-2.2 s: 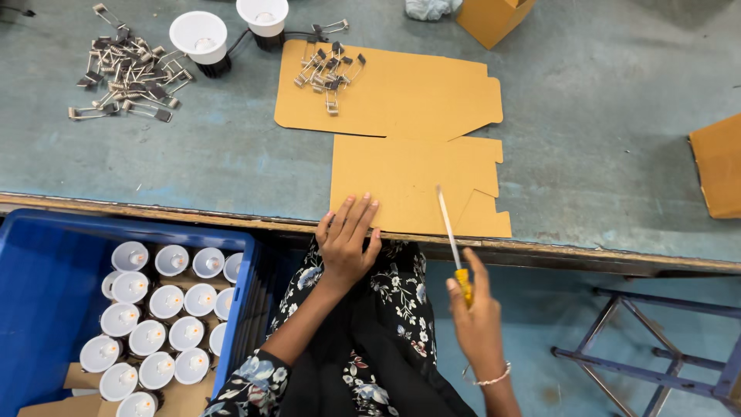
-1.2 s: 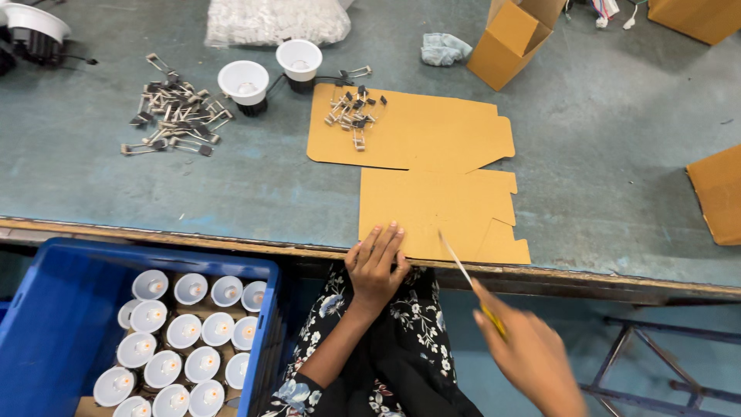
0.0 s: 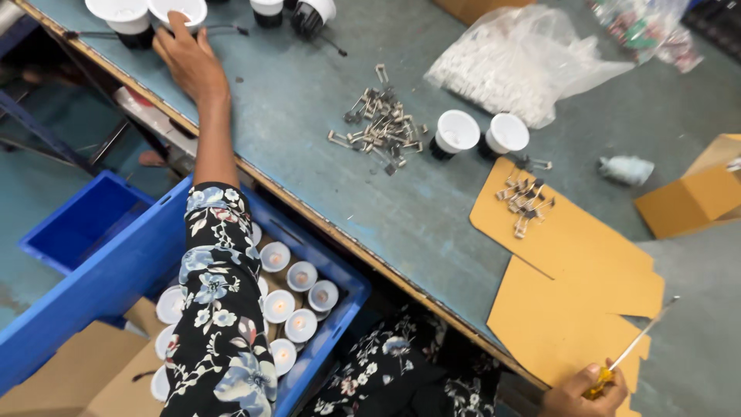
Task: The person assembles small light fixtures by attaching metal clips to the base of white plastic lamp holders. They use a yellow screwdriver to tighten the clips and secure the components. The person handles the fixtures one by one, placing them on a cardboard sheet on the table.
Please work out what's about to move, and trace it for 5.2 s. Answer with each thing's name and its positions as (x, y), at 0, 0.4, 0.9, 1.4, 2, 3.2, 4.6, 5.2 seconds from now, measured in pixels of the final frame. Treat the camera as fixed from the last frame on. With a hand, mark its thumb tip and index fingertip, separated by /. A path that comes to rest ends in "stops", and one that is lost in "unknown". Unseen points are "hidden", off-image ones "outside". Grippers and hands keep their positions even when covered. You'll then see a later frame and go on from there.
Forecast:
yellow-handled screwdriver: (626, 352) (620, 367) (640, 354) (621, 336) (610, 334) (605, 333) (713, 397) (713, 397)
white lamp holder with black finned base: (179, 16) (246, 44) (472, 228) (579, 307) (546, 312) stops
left hand: (205, 35)/(181, 18) (254, 53)/(236, 47) (485, 238)/(480, 209) (638, 367)/(627, 321) outside outside (519, 270)/(523, 267) (530, 218)/(517, 199)
right hand: (594, 372)/(608, 369) (597, 370)/(608, 369) (610, 372)/(626, 366) (600, 352)/(595, 342) (593, 356)/(590, 346) (592, 357)/(590, 346) (606, 318)/(603, 315) (601, 326)/(596, 321)

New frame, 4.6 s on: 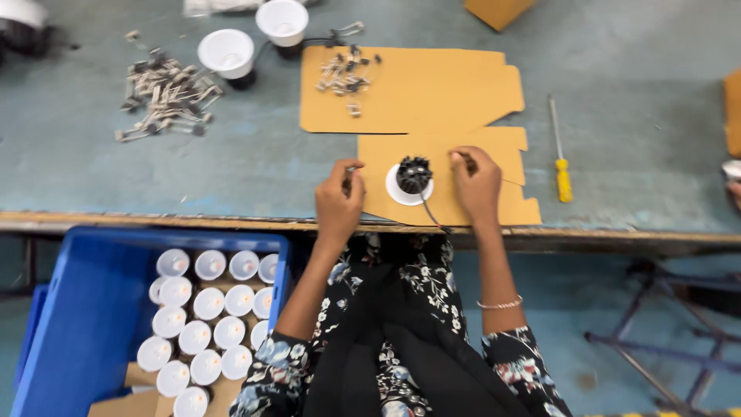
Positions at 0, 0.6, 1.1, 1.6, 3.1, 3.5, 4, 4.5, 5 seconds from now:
metal spring clip with black tip: hidden hidden (338, 108) (338, 90) (331, 106) (337, 115) (352, 96) hidden hidden
left hand: (357, 171)/(359, 166) (354, 117)/(332, 109) (327, 109)/(317, 106) (306, 97)/(317, 90) (336, 114)/(334, 98) (338, 110)/(341, 102) (364, 115)/(362, 125) (366, 53)/(349, 62) (365, 44)/(353, 63)

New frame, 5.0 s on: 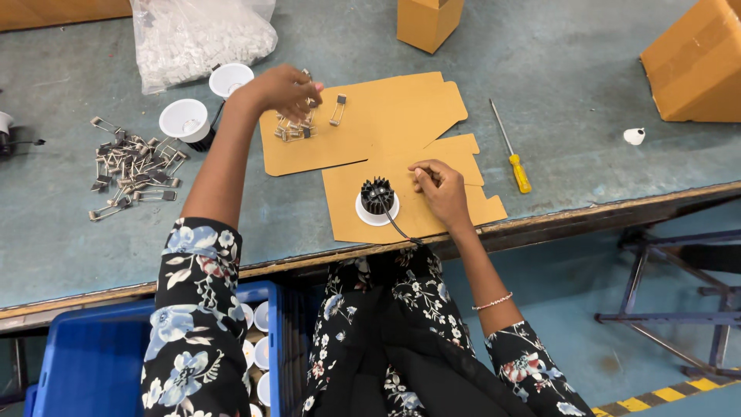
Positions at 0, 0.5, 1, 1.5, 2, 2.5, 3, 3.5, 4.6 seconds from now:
metal spring clip with black tip: hidden hidden hidden hidden (405, 276) (406, 282) (402, 297) hidden (419, 287)
left hand: (321, 87)/(315, 105) (359, 261)/(356, 288) (395, 295)/(398, 291) (381, 243)/(384, 239) (397, 287)/(394, 292) (401, 286)/(397, 299) (396, 285)/(394, 307) (390, 289)/(391, 312) (429, 291)/(407, 281)
right hand: (417, 171)/(412, 171) (432, 179)/(425, 180) (407, 292)/(404, 260) (397, 253)/(388, 243) (403, 294)/(401, 288) (408, 295)/(407, 291) (406, 303)/(400, 304) (403, 315)/(398, 298) (422, 298)/(414, 291)

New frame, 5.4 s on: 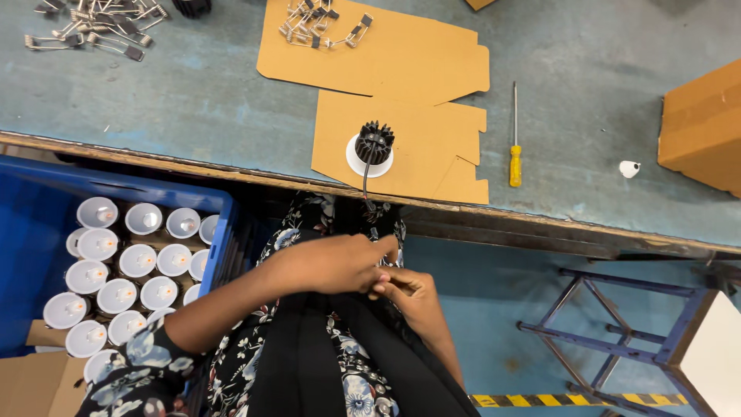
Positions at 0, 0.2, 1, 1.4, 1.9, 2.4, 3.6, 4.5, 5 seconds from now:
white lamp holder with black finned base: (372, 148) (372, 148) (345, 255) (347, 259) (347, 259) (346, 262) (340, 266) (342, 278) (347, 279)
metal spring clip with black tip: (389, 271) (385, 276) (381, 280) (341, 278) (336, 275) (342, 274) (345, 262) (346, 266) (347, 268)
left hand: (390, 277)/(387, 262) (414, 217)/(408, 173) (345, 266)/(342, 235) (334, 270)/(344, 245) (332, 264)/(342, 244) (335, 258)/(341, 255) (337, 264)/(336, 252) (339, 273)/(339, 266) (342, 272)/(345, 269)
right hand: (380, 286)/(373, 281) (394, 276)/(385, 266) (391, 271)/(380, 271) (352, 273)/(342, 274) (343, 272)/(333, 275) (344, 278)/(340, 281) (345, 270)/(339, 253) (349, 275)/(349, 272) (350, 274)/(347, 267)

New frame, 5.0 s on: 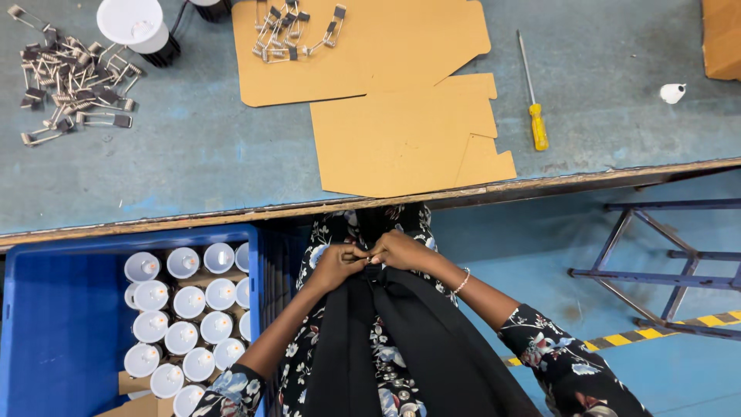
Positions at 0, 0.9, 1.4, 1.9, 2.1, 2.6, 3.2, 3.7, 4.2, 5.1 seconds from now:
large open cardboard box: (724, 37) (724, 37) (724, 37) (724, 37) (724, 37) (724, 37) (724, 37) (724, 37) outside outside
right hand: (373, 262)/(369, 256) (375, 268)/(381, 266) (373, 266)/(376, 264) (374, 266)/(372, 262) (374, 266)/(374, 264) (374, 265)/(373, 264) (367, 271)/(363, 265) (372, 276)/(374, 268) (730, 57)/outside (717, 67)/(737, 49)

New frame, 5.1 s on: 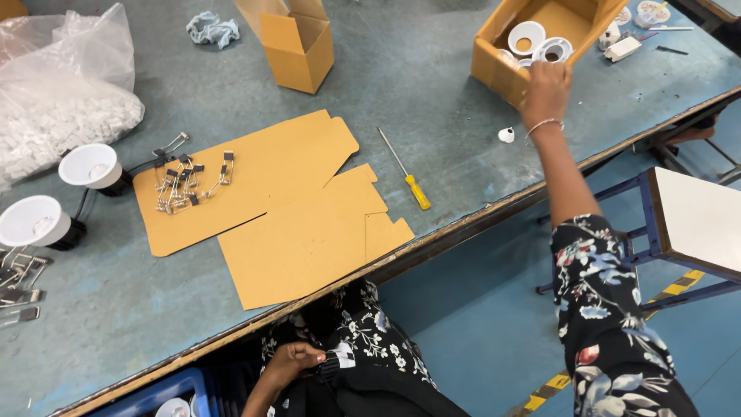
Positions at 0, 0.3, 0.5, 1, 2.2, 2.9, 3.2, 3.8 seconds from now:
large open cardboard box: (542, 41) (536, 48) (531, 52) (513, 77) hidden hidden hidden hidden
left hand: (322, 356)/(321, 358) (323, 357)/(322, 359) (322, 357)/(322, 358) (320, 355)/(322, 355) (318, 356)/(319, 353) (310, 373)/(312, 358) (309, 367)/(315, 354) (308, 360)/(314, 352)
right hand: (528, 90)/(532, 76) (545, 67)/(553, 50) (538, 57)/(548, 36) (353, 362)/(347, 345) (339, 364)/(345, 355) (333, 372)/(333, 377) (327, 378)/(324, 387) (329, 377)/(325, 386)

